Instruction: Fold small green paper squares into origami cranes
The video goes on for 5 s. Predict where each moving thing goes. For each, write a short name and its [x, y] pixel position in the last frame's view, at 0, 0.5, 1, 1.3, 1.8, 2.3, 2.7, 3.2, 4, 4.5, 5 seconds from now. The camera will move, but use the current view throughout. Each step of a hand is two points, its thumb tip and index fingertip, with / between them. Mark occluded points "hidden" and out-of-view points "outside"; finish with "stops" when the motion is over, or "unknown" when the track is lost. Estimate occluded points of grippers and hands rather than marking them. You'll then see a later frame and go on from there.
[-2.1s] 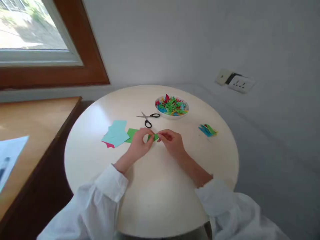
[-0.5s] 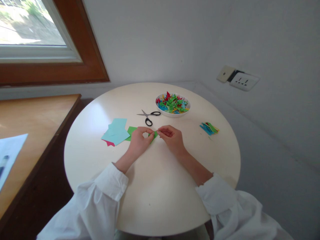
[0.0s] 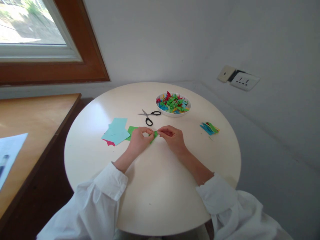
partly folded green origami crane: [154, 135] [154, 137] [156, 137] [157, 138] [158, 138] [157, 138] [157, 138] [156, 140] stops

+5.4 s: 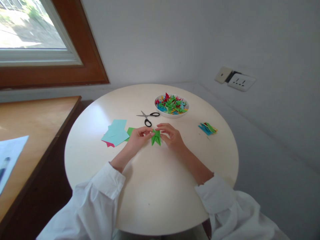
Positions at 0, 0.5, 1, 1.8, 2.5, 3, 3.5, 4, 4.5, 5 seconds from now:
right hand: [160, 135]/[155, 131] [159, 137]/[157, 134] [159, 136]/[160, 135] [157, 137]/[158, 137] [156, 139]/[159, 140] [156, 137]/[158, 138] stops

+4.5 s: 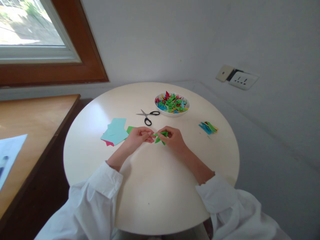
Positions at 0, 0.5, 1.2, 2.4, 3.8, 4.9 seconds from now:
partly folded green origami crane: [161, 137] [161, 136] [160, 136] [160, 136] [159, 135] [152, 134]

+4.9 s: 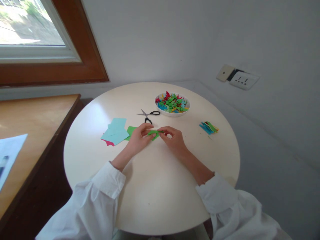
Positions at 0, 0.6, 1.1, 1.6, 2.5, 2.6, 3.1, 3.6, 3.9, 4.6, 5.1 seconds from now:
left hand: [157, 134]/[154, 129] [157, 134]/[155, 133] [153, 133]/[152, 133] [153, 134]/[152, 135] [154, 134]/[151, 135] [153, 134]/[151, 135] [153, 133]/[150, 135] stops

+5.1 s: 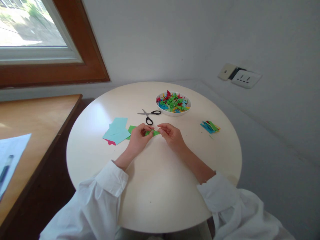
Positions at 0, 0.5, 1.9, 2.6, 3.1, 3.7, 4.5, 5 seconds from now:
partly folded green origami crane: [154, 133] [154, 134] [155, 130] [159, 134] [160, 134] [161, 133] stops
left hand: [154, 132]/[151, 133] [156, 137]/[155, 130] [151, 131]/[151, 127] [155, 135]/[156, 127] [156, 132]/[155, 134] [157, 132]/[156, 135] [158, 134]/[155, 135] [157, 133]/[153, 132]
right hand: [158, 130]/[157, 128] [158, 131]/[158, 129] [157, 132]/[159, 126] [160, 131]/[157, 134] [157, 132]/[157, 133] [157, 131]/[158, 133] [159, 133]/[160, 135] [159, 132]/[160, 136]

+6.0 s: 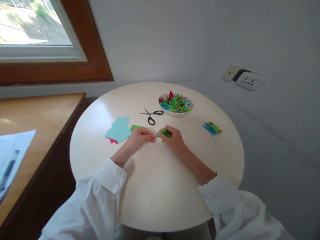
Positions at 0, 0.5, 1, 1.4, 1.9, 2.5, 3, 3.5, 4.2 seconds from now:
left hand: [158, 137]/[155, 138] [158, 136]/[154, 136] [157, 137]/[154, 137] [156, 137]/[154, 138] [156, 136]/[150, 138] [157, 136]/[150, 137] [157, 137]/[148, 136] stops

